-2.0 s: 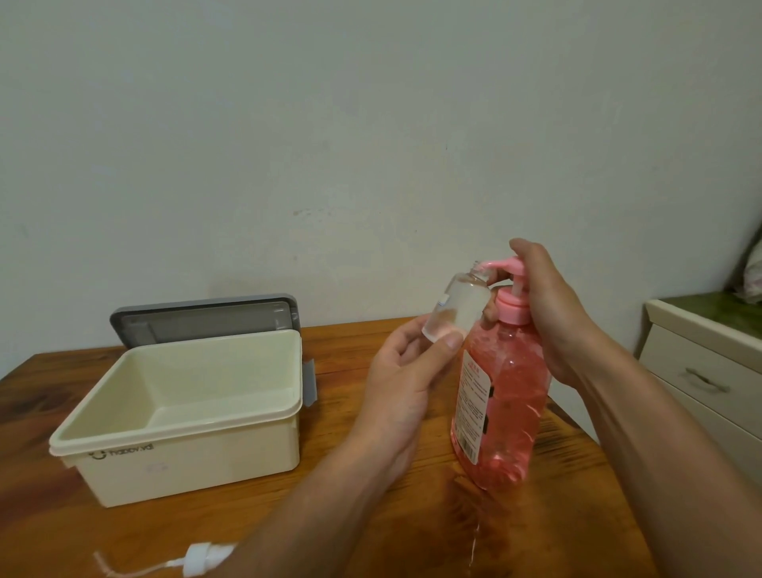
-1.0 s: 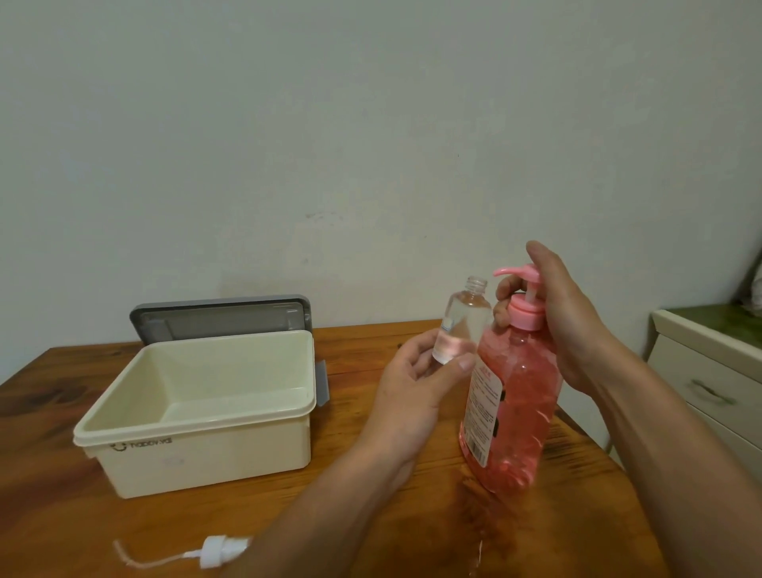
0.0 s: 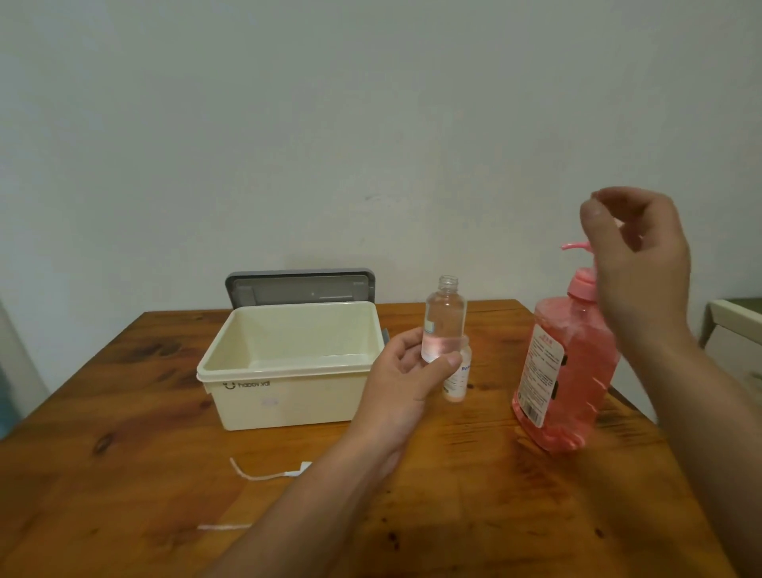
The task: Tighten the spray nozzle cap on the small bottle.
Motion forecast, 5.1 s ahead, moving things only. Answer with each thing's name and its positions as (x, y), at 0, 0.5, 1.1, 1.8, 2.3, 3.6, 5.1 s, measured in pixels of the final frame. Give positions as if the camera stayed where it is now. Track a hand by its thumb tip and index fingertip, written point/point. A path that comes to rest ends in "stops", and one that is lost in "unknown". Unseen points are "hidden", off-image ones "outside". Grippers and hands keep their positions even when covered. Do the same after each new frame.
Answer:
small clear round bottle: (444, 322) (422, 344) (410, 386) (398, 423) (395, 428) (391, 432) (381, 440)
white spray nozzle cap with curved tube: (305, 468) (305, 468) (312, 471) (319, 474) (335, 406) (367, 336) (385, 394)
left hand: (458, 359)/(440, 332) (440, 382)/(424, 358) (372, 416)/(375, 388) (345, 475)/(357, 455) (350, 401)/(364, 384) (357, 315)/(366, 301) (380, 402)/(390, 377)
right hand: (594, 203)/(599, 195) (397, 363)/(412, 317) (387, 390)/(386, 372) (371, 432)/(379, 406) (367, 438)/(375, 414) (362, 443)/(372, 416) (355, 448)/(359, 411)

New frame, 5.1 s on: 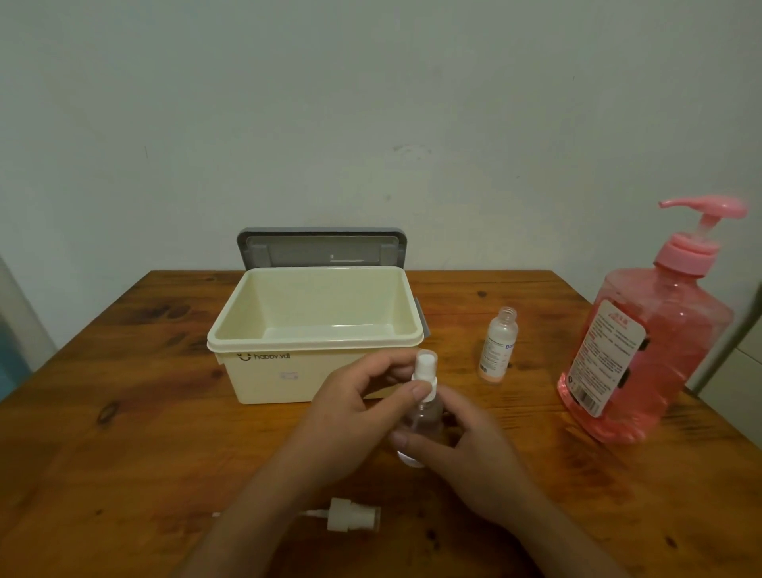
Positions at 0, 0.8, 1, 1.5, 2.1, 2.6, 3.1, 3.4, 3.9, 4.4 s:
small clear round bottle: (420, 427) (417, 433) (417, 434) (419, 436) (417, 437) (418, 437) (419, 436) (418, 437) (415, 431) (395, 413)
white spray nozzle cap with curved tube: (425, 374) (420, 377) (422, 377) (421, 381) (422, 386) (420, 389) (425, 383) (420, 383) (419, 386) (405, 372)
left hand: (422, 385)/(433, 356) (443, 398)/(443, 371) (434, 394)/(440, 363) (430, 398)/(442, 369) (446, 409)/(446, 383) (449, 410)/(444, 376) (432, 403)/(434, 367) (435, 401)/(432, 369) (381, 345)/(401, 324) (346, 335)/(374, 333)
right hand: (390, 433)/(394, 392) (393, 444)/(399, 412) (393, 444)/(397, 411) (391, 446)/(397, 409) (393, 444)/(394, 405) (393, 446)/(393, 404) (392, 445)/(395, 404) (392, 449)/(395, 414) (384, 442)/(391, 400) (364, 424)/(380, 382)

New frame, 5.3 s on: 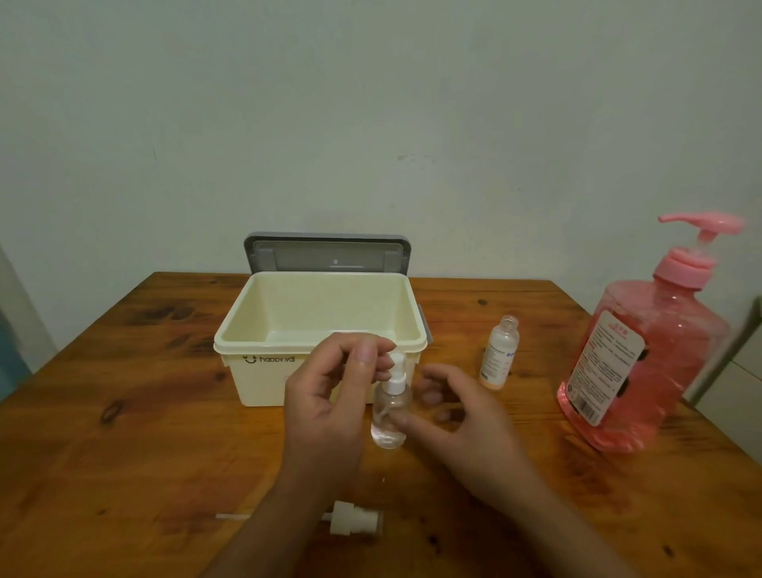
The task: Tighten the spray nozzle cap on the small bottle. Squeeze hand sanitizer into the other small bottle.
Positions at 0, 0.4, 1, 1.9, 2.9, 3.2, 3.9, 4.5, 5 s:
small slim bottle with white label: (500, 353) (500, 353) (511, 349) (542, 329) (621, 256) (624, 249) (632, 247) (629, 257) (628, 258)
left hand: (364, 342)/(391, 340) (398, 355)/(423, 352) (519, 364)/(505, 321) (521, 345)/(514, 336) (598, 264)/(587, 266) (608, 249)/(591, 250) (578, 253)/(586, 248) (578, 262)/(583, 256) (572, 269)/(581, 263)
right hand: (392, 417)/(411, 364) (510, 341)/(543, 303) (495, 338)/(508, 313) outside (716, 194)/(653, 259) (705, 196)/(646, 248) (668, 142)/(618, 225) (648, 175)/(615, 241) (648, 182)/(617, 238)

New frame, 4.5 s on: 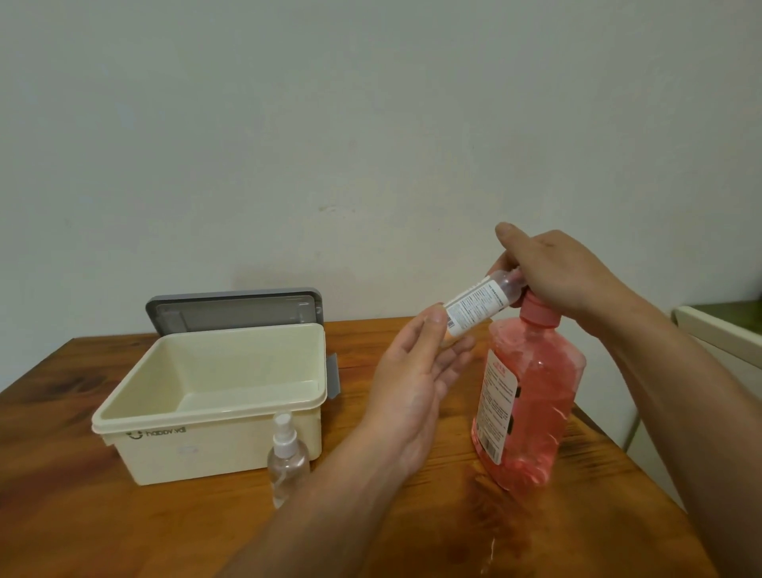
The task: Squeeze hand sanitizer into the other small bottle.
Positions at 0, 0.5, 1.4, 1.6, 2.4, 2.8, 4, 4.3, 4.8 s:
left hand: (442, 311)/(453, 303) (438, 318)/(452, 309) (444, 323)/(457, 315) (443, 323)/(458, 316) (444, 327)/(459, 317) (444, 327)/(459, 317) (452, 339)/(465, 333) (448, 338)/(461, 333) (448, 340)/(454, 326)
right hand: (500, 226)/(486, 286) (501, 232)/(485, 284) (503, 213)/(475, 282) (510, 197)/(469, 272) (518, 231)/(478, 278) stops

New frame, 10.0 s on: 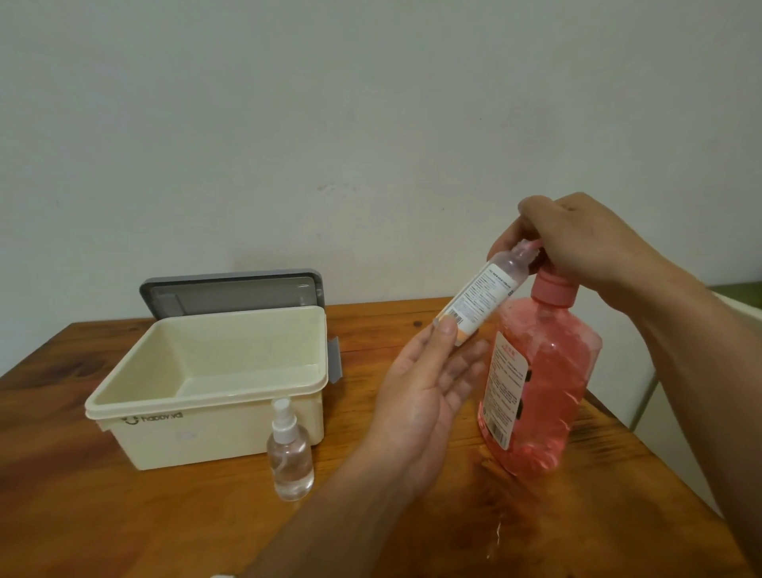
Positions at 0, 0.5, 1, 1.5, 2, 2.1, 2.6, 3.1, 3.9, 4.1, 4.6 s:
left hand: (459, 324)/(465, 311) (462, 328)/(467, 314) (471, 336)/(472, 320) stops

